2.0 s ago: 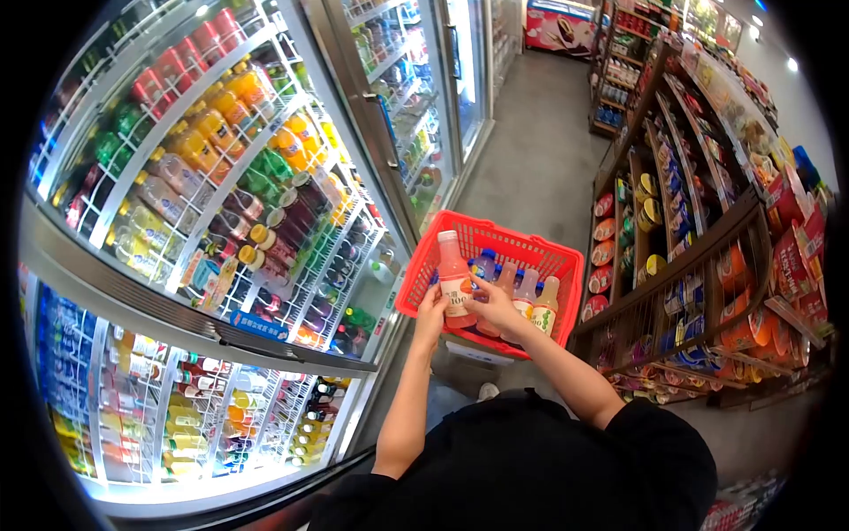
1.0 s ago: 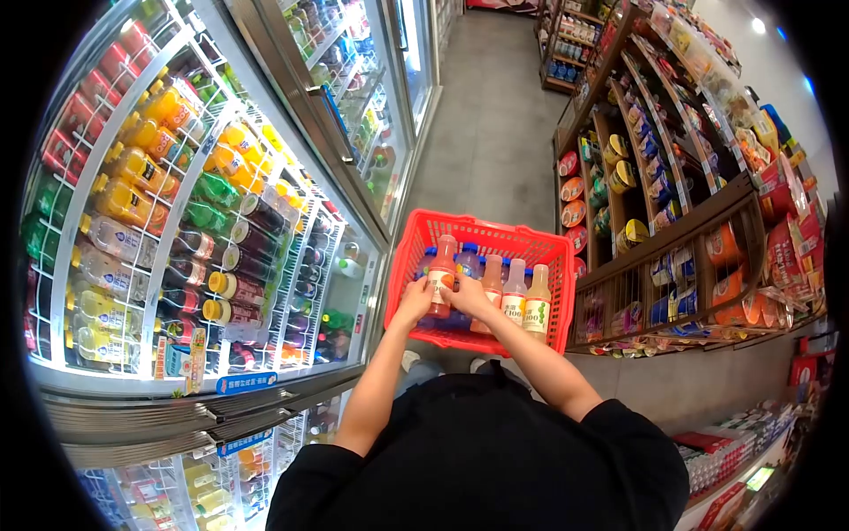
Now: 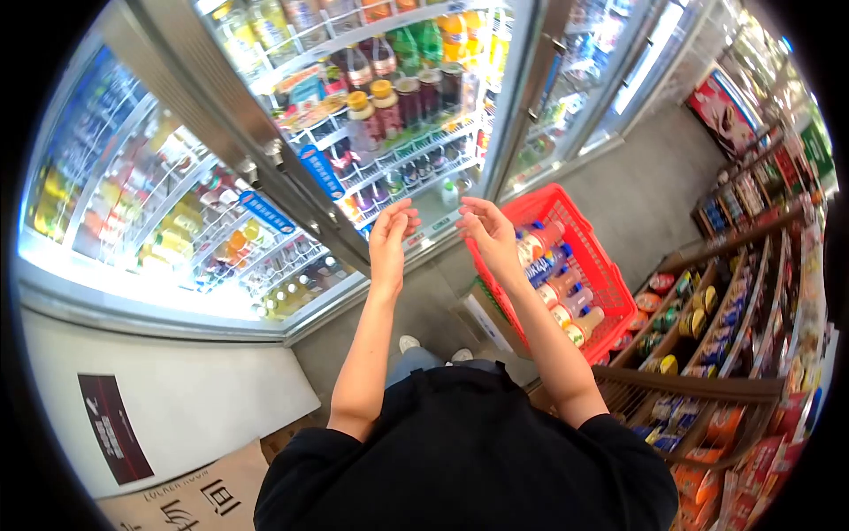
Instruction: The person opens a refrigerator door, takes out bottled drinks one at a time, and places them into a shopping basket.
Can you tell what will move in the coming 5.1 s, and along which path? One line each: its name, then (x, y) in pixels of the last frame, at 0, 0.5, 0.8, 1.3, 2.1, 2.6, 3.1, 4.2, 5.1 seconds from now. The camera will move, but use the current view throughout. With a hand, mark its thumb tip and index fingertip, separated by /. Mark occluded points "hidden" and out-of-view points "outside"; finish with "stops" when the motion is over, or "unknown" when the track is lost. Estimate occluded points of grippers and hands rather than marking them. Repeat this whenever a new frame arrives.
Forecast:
glass refrigerator door: (159, 199) (159, 199) (163, 199) (167, 197) (182, 292) (187, 346) (170, 370) (103, 389) (103, 389)
left hand: (402, 215)/(408, 204) (242, 199)/(256, 193) (240, 172)/(268, 184) (248, 172)/(254, 194) (263, 355)/(285, 375) (255, 494)/(270, 485) (263, 501)/(237, 462) (202, 379)/(192, 364) (156, 279)/(156, 269)
right hand: (468, 216)/(464, 200) (308, 184)/(300, 184) (291, 185)/(283, 186) (302, 223)/(297, 208) (305, 331)/(298, 319) (269, 423)/(261, 411) (277, 478)/(268, 468) (194, 342)/(194, 326) (177, 254)/(178, 251)

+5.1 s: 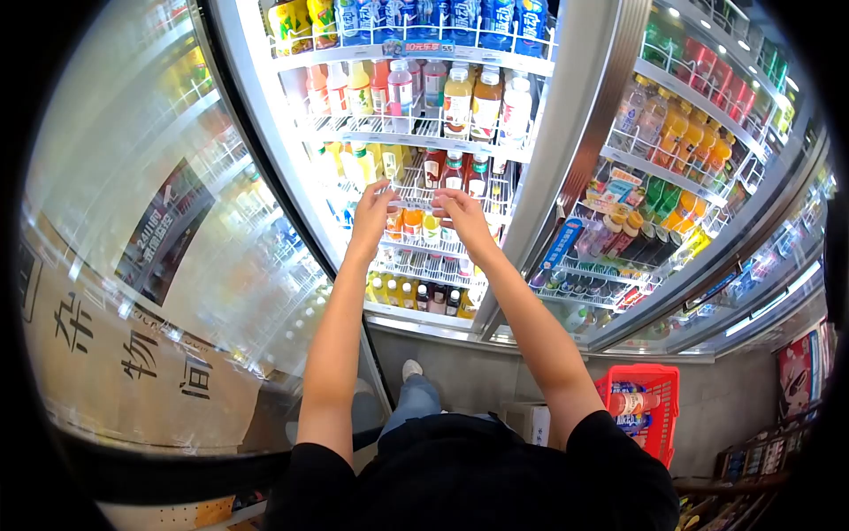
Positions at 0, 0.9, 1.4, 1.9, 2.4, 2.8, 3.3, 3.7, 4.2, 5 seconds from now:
clear bottle with pink and white label: (401, 94) (399, 91) (401, 95) (396, 85) (406, 106) (465, 159) (516, 241) (550, 291) (551, 378) (649, 451)
left hand: (393, 193)/(392, 184) (373, 87)/(381, 89) (383, 92)/(394, 94) (402, 107)/(383, 78) (415, 128)/(391, 106) (465, 197)/(450, 153) (514, 280)/(505, 237) (538, 326)/(534, 287) (536, 406)/(545, 370) (638, 469)/(649, 445)
right hand: (442, 199)/(436, 195) (404, 111)/(412, 97) (407, 115)/(411, 100) (413, 110)/(412, 86) (412, 153)/(427, 104) (469, 210)/(489, 161) (516, 293)/(543, 245) (543, 338)/(570, 299) (539, 409)/(561, 386) (634, 469)/(645, 459)

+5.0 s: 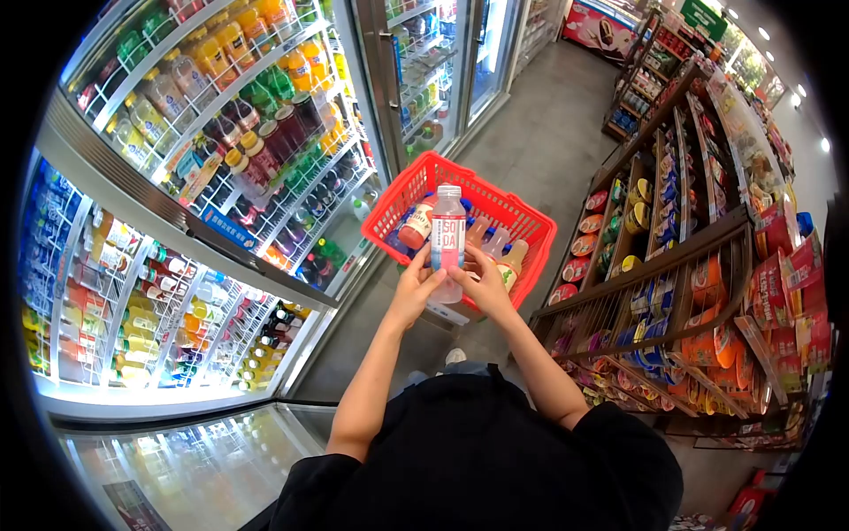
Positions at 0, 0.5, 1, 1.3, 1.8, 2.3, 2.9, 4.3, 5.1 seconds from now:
glass refrigerator door: (186, 471) (186, 471) (186, 471) (186, 471) (186, 471) (186, 471) (82, 315) (109, 374) (166, 464)
clear bottle with pink and white label: (447, 243) (473, 227) (463, 230) stops
left hand: (445, 272)/(436, 242) (469, 245)/(468, 229) (454, 239)/(453, 230) (453, 238)/(450, 229) (446, 228)/(442, 217) (297, 236)/(298, 226) (167, 265)/(176, 262) (191, 325)/(214, 339) (237, 469)/(238, 448)
right hand: (451, 272)/(460, 248) (471, 245)/(475, 237) (456, 239)/(465, 237) (454, 240)/(465, 243) (473, 217)/(471, 212) (364, 203)/(352, 203) (206, 230)/(203, 243) (234, 284)/(231, 296) (253, 416)/(241, 419)

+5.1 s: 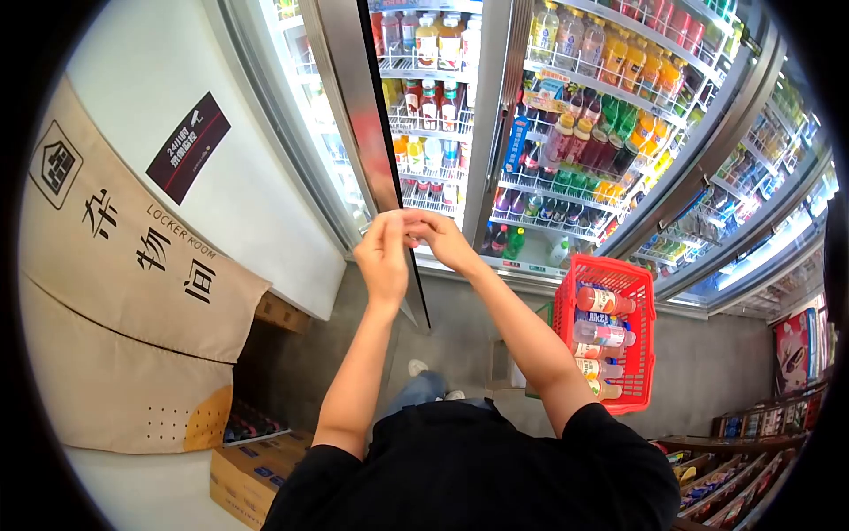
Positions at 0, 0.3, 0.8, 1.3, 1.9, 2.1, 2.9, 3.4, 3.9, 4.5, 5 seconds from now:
glass refrigerator door: (325, 146) (218, 143) stops
yellow tea bottle with white label: (426, 42) (426, 42) (426, 42) (426, 42) (426, 42) (426, 42) (426, 40) (424, 35) (416, 35) (416, 63) (480, 105)
left hand: (394, 216)/(410, 214) (419, 159)/(424, 145) (399, 110)/(402, 104) (380, 95)/(388, 92) (391, 66)/(398, 65) (394, 52)/(400, 51) (410, 30)/(421, 35) (412, 38)/(416, 25) (410, 37)/(408, 22) (405, 63)/(410, 60) (465, 106)/(473, 99)
right hand: (414, 224)/(403, 213) (403, 243)/(393, 238) (425, 176)/(414, 166) (431, 120)/(425, 115) (441, 79)/(439, 78) (433, 63)/(433, 61) (432, 49)/(436, 41) (436, 47)/(431, 40) (429, 42)/(430, 35) (421, 65)/(431, 59) (484, 114)/(500, 106)

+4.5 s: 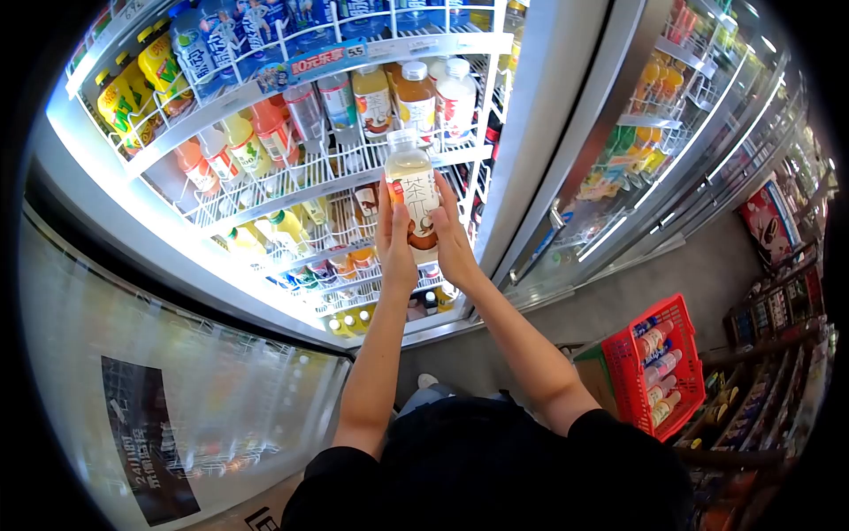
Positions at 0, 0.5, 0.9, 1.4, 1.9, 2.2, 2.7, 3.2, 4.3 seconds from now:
yellow tea bottle with white label: (414, 194) (562, 269) (657, 335) (683, 393) (682, 391) (670, 386) stops
left hand: (398, 205)/(390, 180) (557, 285)/(544, 249) (659, 345)/(656, 317) (689, 400)/(686, 388) (689, 396)/(686, 389) (680, 389)/(677, 383) (668, 393)/(672, 382) (674, 391)/(677, 385) (586, 385)/(586, 373)
right hand: (439, 209)/(437, 176) (594, 297)/(595, 260) (675, 363)/(683, 339) (691, 413)/(698, 402) (690, 403)/(696, 398) (676, 395)/(682, 391) (676, 397)/(677, 393) (680, 396)/(683, 391) (641, 381)/(633, 369)

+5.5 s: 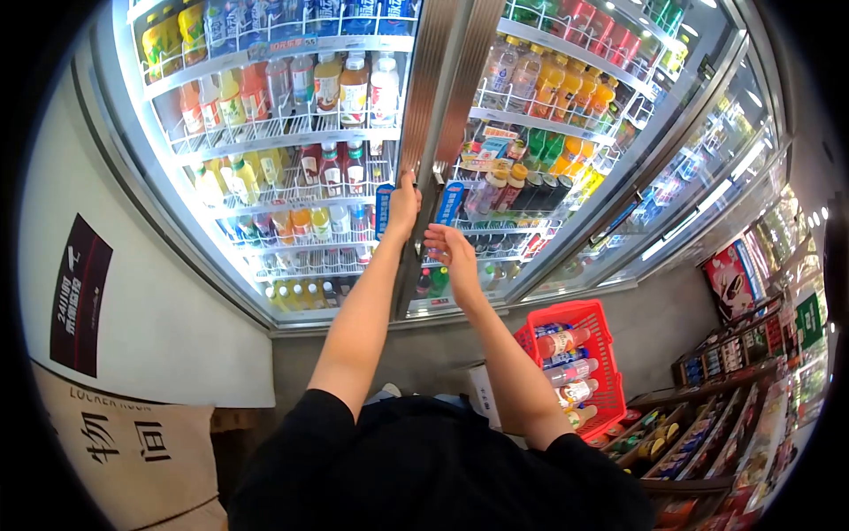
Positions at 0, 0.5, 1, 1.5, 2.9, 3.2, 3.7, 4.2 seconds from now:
glass refrigerator door: (279, 139) (294, 163) (287, 272) (249, 323) (103, 291) stops
left hand: (406, 171)/(416, 199) (406, 202)/(414, 232) (367, 331)/(394, 352) (418, 422)/(419, 399) (272, 222)/(275, 214) (322, 146)/(326, 143) (326, 103)/(330, 101) (336, 81)/(346, 87)
right hand: (450, 230)/(432, 228) (509, 275)/(486, 268) (470, 303)/(440, 294) (383, 395)/(372, 389) (364, 182)/(359, 168) (375, 154)/(369, 145) (359, 107)/(358, 100) (360, 104)/(365, 85)

